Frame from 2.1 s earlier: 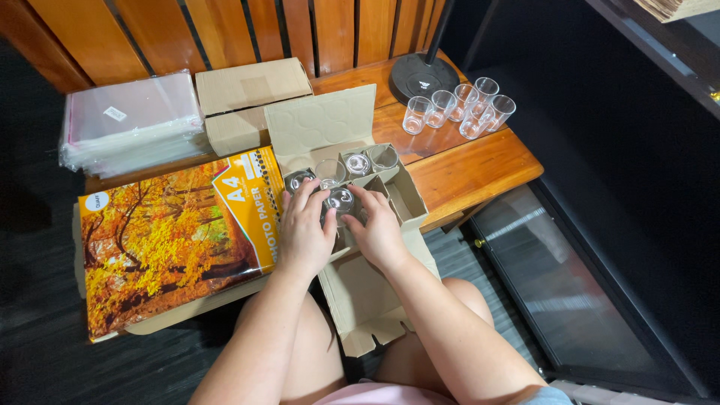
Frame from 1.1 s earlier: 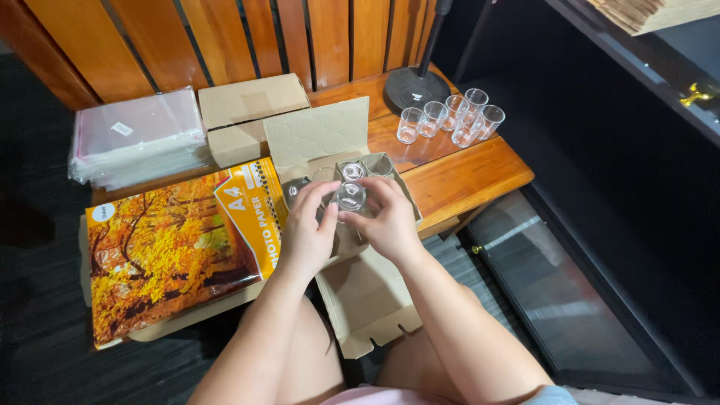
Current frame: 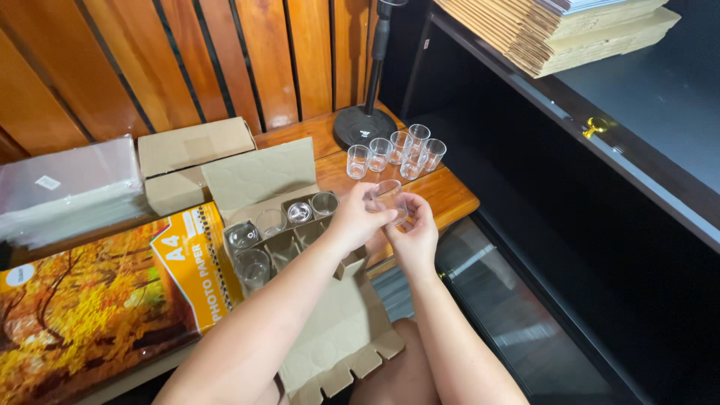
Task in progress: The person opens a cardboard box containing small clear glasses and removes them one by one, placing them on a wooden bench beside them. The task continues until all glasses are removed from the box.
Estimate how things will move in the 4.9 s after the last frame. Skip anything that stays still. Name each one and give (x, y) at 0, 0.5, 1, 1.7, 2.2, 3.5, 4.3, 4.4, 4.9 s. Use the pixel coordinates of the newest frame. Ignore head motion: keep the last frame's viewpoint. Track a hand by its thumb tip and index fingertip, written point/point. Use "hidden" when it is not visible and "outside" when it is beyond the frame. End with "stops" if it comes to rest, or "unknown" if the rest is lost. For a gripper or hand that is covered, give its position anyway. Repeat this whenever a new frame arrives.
small clear glass: (387, 201) (393, 185) (394, 172) stops
left hand: (395, 213)/(377, 190) (396, 193)/(388, 171) (399, 186)/(387, 171) (401, 185)/(389, 173) (269, 232)/(265, 216) (243, 272)/(235, 258) (245, 272)/(236, 258) (245, 273)/(236, 258) (250, 287)/(236, 258)
right hand: (381, 221)/(405, 195) (386, 200)/(404, 179) (390, 188)/(404, 166) (390, 183)/(408, 167) (382, 188)/(388, 183) (262, 284)/(265, 248) stops

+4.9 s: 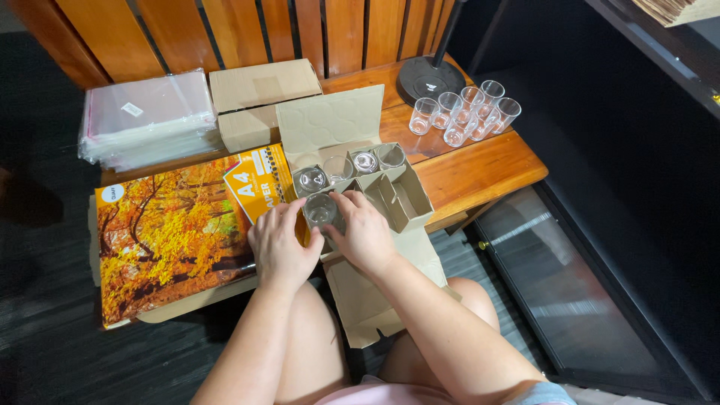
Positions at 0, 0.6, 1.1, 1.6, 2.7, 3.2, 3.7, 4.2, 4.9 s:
small clear glass: (319, 210) (319, 209) (321, 211) (322, 210) (438, 156) (447, 131) (443, 126) stops
left hand: (315, 231)/(303, 201) (315, 231)/(303, 200) (318, 232)/(303, 201) (319, 231)/(306, 203) (440, 171)/(429, 137) (445, 151)/(435, 131) (440, 141)/(429, 127) (440, 143)/(429, 129) (440, 136)/(430, 121)
right hand: (327, 229)/(333, 197) (329, 229)/(333, 196) (330, 230)/(333, 196) (327, 230)/(333, 197) (424, 176)/(454, 145) (433, 155)/(456, 138) (434, 145)/(453, 132) stops

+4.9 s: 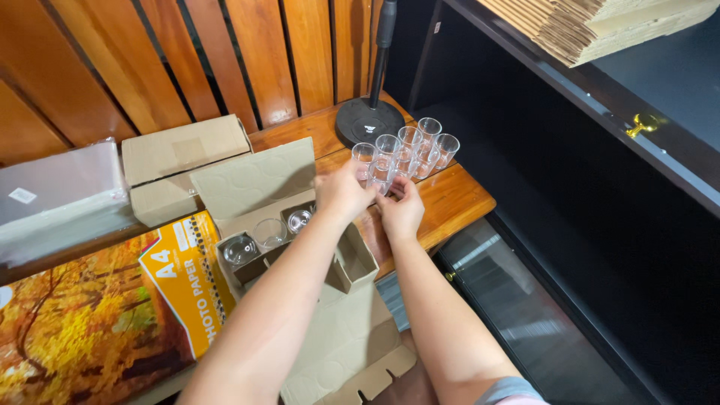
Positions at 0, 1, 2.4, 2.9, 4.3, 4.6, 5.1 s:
small clear glass: hidden (326, 214) (325, 213) (326, 214) (328, 211) (332, 205) (402, 201)
left hand: (378, 186)/(367, 170) (320, 222)/(315, 204) (319, 226)/(312, 211) (320, 227)/(313, 209) (324, 229)/(315, 208) (328, 219)/(321, 190) (399, 214)/(389, 186)
right hand: (376, 191)/(396, 179) (335, 221)/(334, 196) (335, 224)/(334, 197) (335, 224)/(335, 196) (330, 229)/(334, 199) (332, 221)/(337, 187) (394, 229)/(414, 181)

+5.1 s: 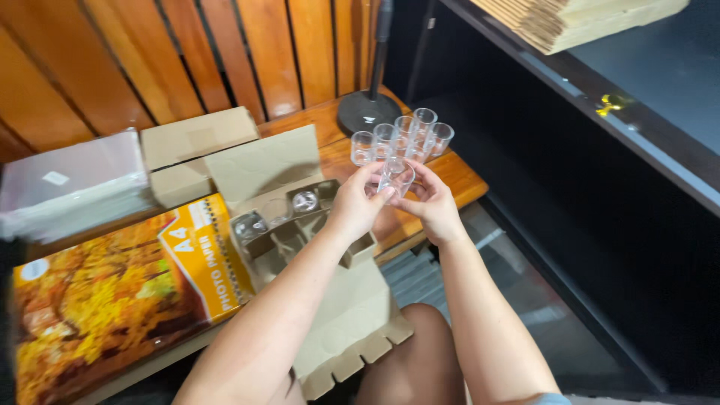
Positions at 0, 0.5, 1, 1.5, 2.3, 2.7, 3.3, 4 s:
small clear glass: (395, 178) (448, 176) (454, 161) (455, 153) stops
left hand: (392, 190)/(383, 165) (448, 183)/(442, 163) (460, 171)/(448, 159) (455, 161)/(446, 156) (456, 210)/(448, 180) (308, 186)/(304, 169) (297, 205)/(294, 194) (299, 211)/(292, 194)
right hand: (388, 203)/(406, 159) (440, 189)/(465, 158) (445, 165)/(467, 150) (445, 161)/(468, 145) (465, 167)/(481, 151) (443, 162)/(447, 155) (315, 207)/(309, 188) (306, 209)/(310, 187)

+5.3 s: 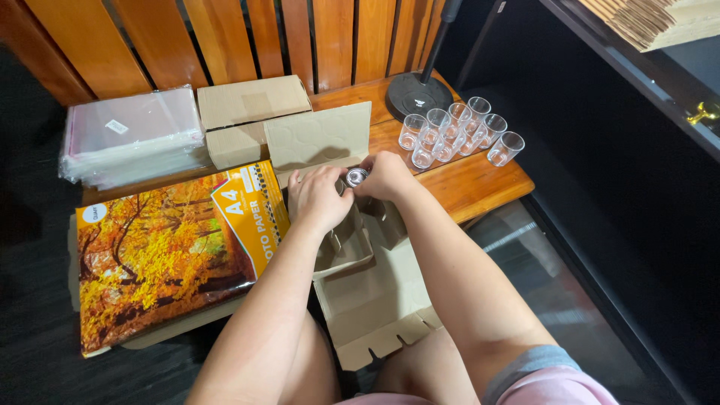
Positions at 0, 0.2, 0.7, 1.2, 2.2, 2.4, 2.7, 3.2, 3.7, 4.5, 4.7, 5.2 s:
small clear glass: (356, 177) (356, 172) (390, 154) (464, 178) (486, 164) (485, 161) stops
left hand: (349, 190)/(346, 173) (348, 186)/(345, 166) (384, 171)/(365, 145) (467, 192)/(448, 184) (495, 176)/(477, 163) (498, 176)/(480, 165) (504, 172)/(481, 160) (500, 171)/(488, 161) (452, 191)/(445, 181) (323, 197)/(316, 176) stops
right hand: (357, 190)/(360, 172) (352, 185)/(359, 165) (392, 164)/(406, 137) (462, 202)/(486, 174) (482, 172)/(504, 160) (481, 165)/(502, 156) (479, 163)/(502, 155) (476, 163)/(503, 155) (475, 174)/(498, 165) (350, 186)/(342, 178) (345, 182)/(338, 173) (347, 188)/(336, 173)

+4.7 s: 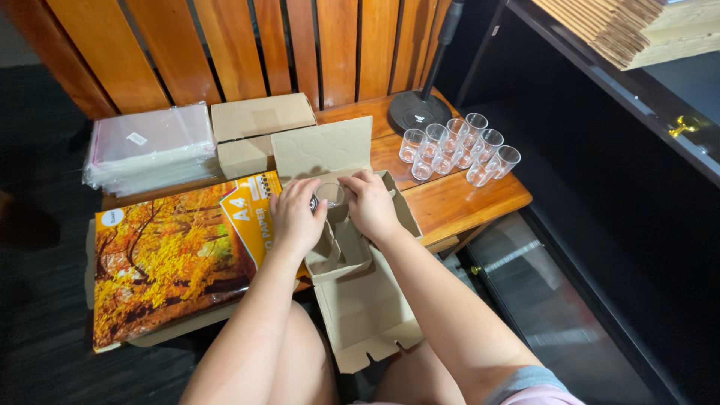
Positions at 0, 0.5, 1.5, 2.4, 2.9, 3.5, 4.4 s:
small clear glass: (330, 195) (330, 193) (333, 192) (402, 176) (453, 189) (465, 178) (468, 170)
left hand: (324, 203)/(319, 182) (326, 204)/(320, 181) (332, 206)/(321, 183) (402, 195)/(396, 155) (459, 205)/(444, 174) (464, 190)/(450, 177) (479, 189)/(458, 174)
right hand: (348, 189)/(341, 182) (350, 196)/(340, 181) (334, 210)/(335, 179) (395, 198)/(410, 161) (442, 202)/(468, 177) (455, 181)/(480, 174) (464, 180)/(482, 173)

